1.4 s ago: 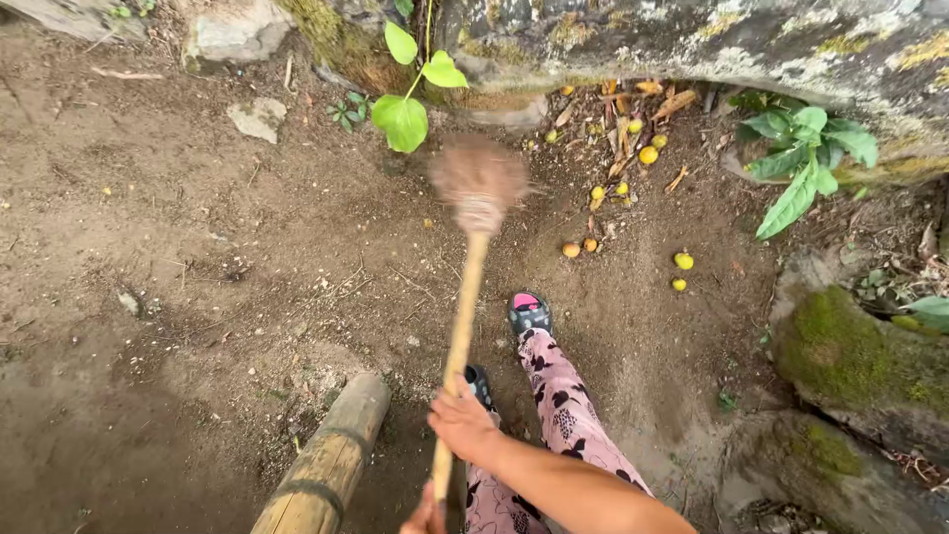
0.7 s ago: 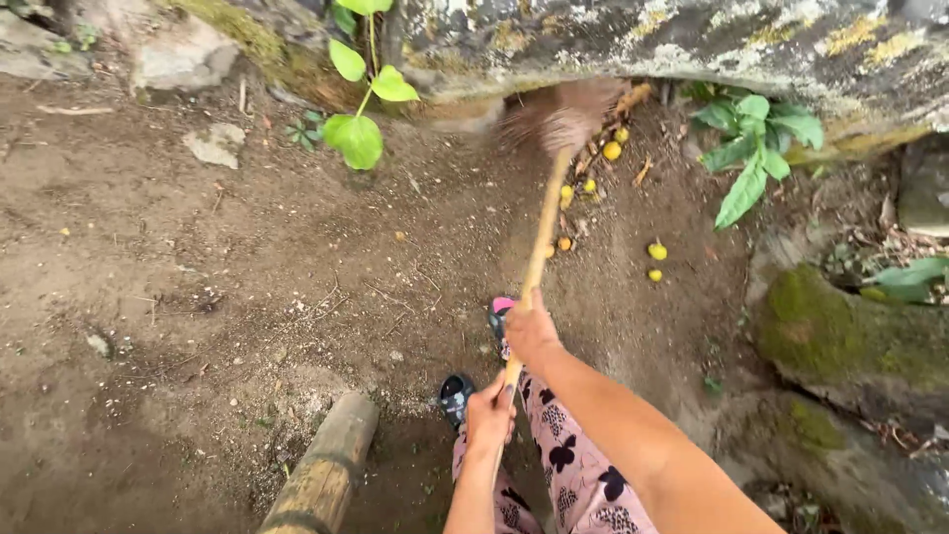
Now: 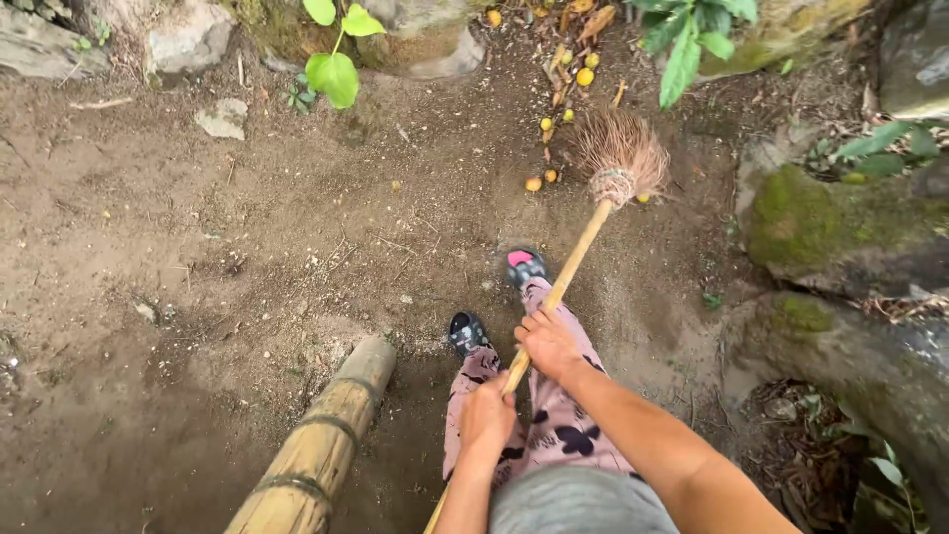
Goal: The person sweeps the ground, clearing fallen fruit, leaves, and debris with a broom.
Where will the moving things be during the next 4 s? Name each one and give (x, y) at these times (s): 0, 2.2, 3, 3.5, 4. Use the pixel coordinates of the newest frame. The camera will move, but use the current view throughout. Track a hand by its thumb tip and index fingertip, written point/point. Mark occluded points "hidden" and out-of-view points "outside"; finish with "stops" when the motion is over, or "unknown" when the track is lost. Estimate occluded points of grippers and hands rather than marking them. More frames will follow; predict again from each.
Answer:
wooden-handled twig broom: (564, 282) (556, 256) (544, 240) (562, 56) (538, 214)
pile of dry leaves and yellow fruit: (571, 62) (571, 62) (571, 62) outside (558, 20)
left hand: (508, 393)/(505, 369) (546, 383)/(539, 366) (522, 356)/(517, 340) (557, 146)/(549, 131) (522, 294)/(517, 302)
right hand: (519, 349)/(522, 342) (549, 334)/(549, 332) (528, 324)/(527, 322) (556, 97)/(550, 92) (521, 310)/(522, 308)

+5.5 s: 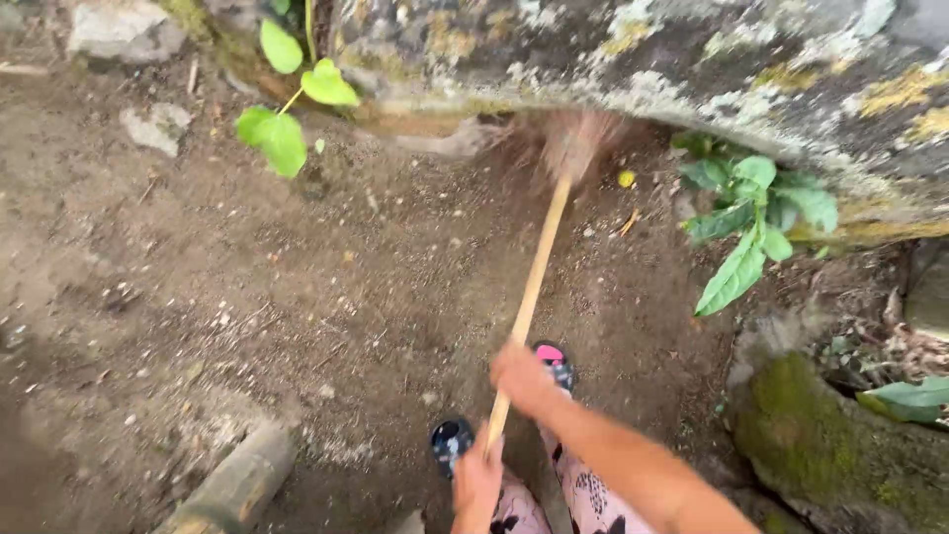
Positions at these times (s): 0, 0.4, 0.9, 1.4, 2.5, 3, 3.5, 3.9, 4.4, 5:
wooden-handled twig broom: (534, 285) (600, 193) (537, 406) outside outside outside outside (439, 509) outside outside
small yellow-orange fruit: hidden (515, 143) (555, 230) (555, 230) (555, 230) (555, 230) (555, 230) (555, 230) hidden hidden
left hand: (500, 446)/(489, 428) (555, 318)/(543, 296) outside outside outside outside unknown
right hand: (508, 379)/(510, 380) (567, 268)/(563, 253) (479, 512)/(475, 501) outside outside (245, 493)/(261, 477) (388, 457)/(410, 448) (538, 324)/(559, 328) (405, 356)/(442, 377) (416, 299)/(453, 316)

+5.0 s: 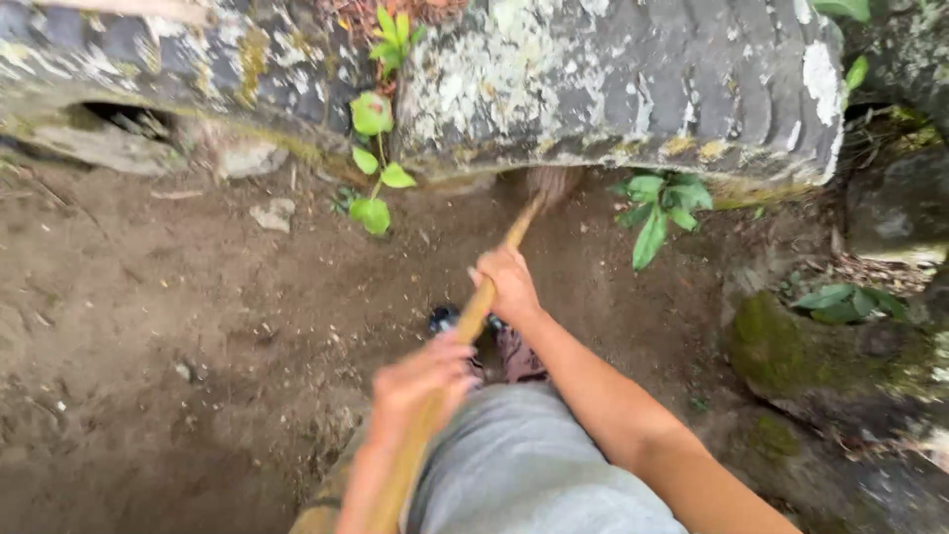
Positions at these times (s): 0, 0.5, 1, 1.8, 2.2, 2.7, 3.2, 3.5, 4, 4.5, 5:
wooden-handled twig broom: (467, 326) (406, 368) (421, 358) (248, 400) (154, 464) outside outside outside outside outside outside
left hand: (475, 371)/(464, 365) (459, 351)/(457, 337) (420, 359)/(419, 350) (268, 361)/(267, 352) (79, 457)/(76, 451) outside outside outside outside outside outside
right hand: (472, 275)/(486, 278) (481, 330)/(490, 329) (469, 274)/(481, 273) (380, 303)/(388, 300) (245, 387)/(237, 379) (79, 416)/(89, 405) (33, 381)/(35, 371) outside outside outside outside

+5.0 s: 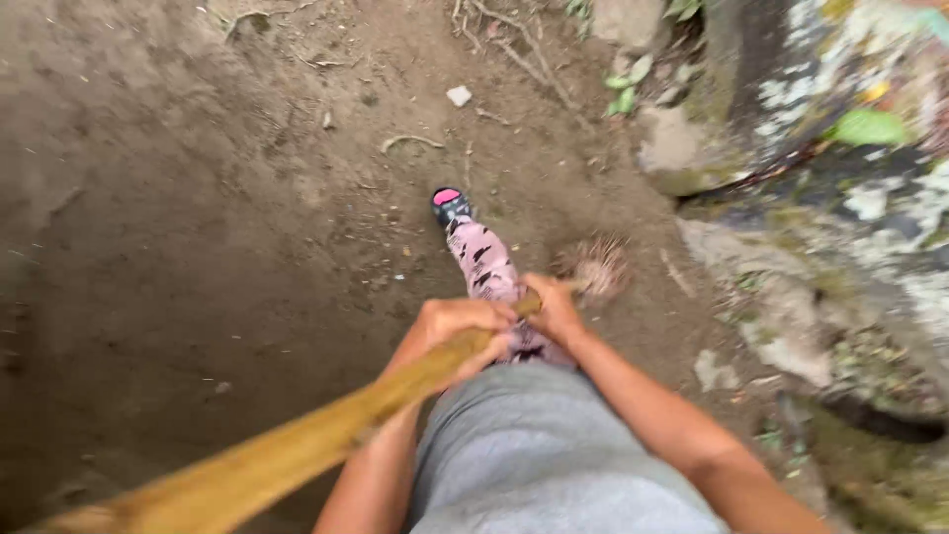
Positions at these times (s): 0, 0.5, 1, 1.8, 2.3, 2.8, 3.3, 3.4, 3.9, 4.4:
wooden-handled twig broom: (445, 359) (318, 55) outside outside outside outside outside outside outside outside
left hand: (505, 340)/(499, 325) (282, 50)/(262, 25) outside outside outside outside outside outside outside outside
right hand: (518, 295)/(516, 277) (345, 81)/(342, 66) (346, 26)/(333, 1) outside outside outside outside outside outside outside

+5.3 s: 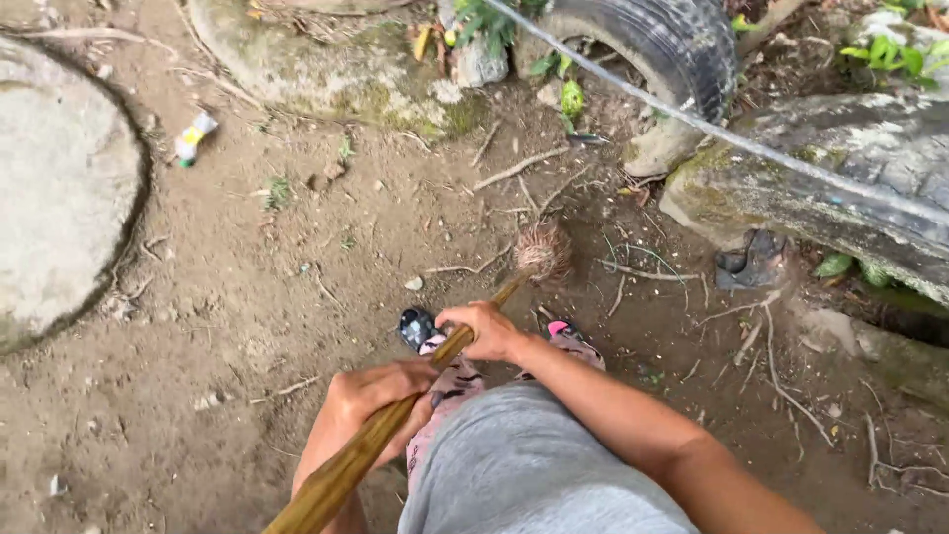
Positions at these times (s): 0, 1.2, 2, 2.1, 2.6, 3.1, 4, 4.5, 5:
wooden-handled twig broom: (430, 365) (116, 267) (12, 208) outside (8, 210) (8, 156) (168, 127) (185, 98) (178, 76)
left hand: (429, 393)/(424, 387) outside outside outside outside outside (146, 89)/(147, 85) (175, 72)/(178, 72) (173, 64)/(186, 65)
right hand: (456, 343)/(441, 326) (211, 258)/(191, 249) (168, 196)/(166, 180) (155, 194)/(160, 178) (159, 200)/(172, 180) (161, 175)/(174, 158) (296, 171)/(314, 164) (307, 160)/(327, 155) (300, 158)/(308, 149)

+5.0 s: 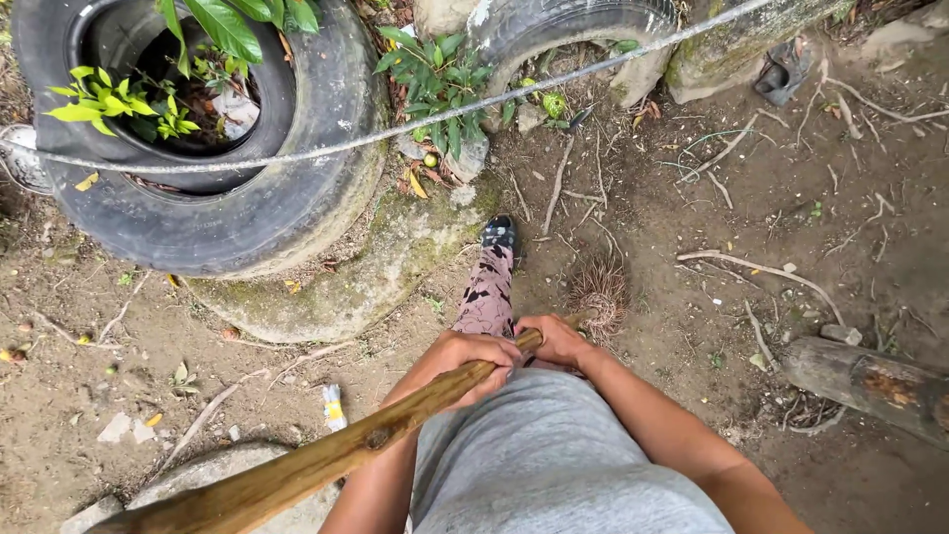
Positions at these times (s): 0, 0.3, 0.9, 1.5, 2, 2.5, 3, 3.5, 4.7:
wooden-handled twig broom: (445, 389) (473, 417) (379, 513) outside outside outside outside outside outside
left hand: (504, 381)/(506, 373) (486, 435)/(489, 417) outside outside outside outside outside outside outside
right hand: (523, 348)/(517, 337) (515, 380)/(511, 362) (412, 445)/(408, 437) outside outside outside outside outside outside

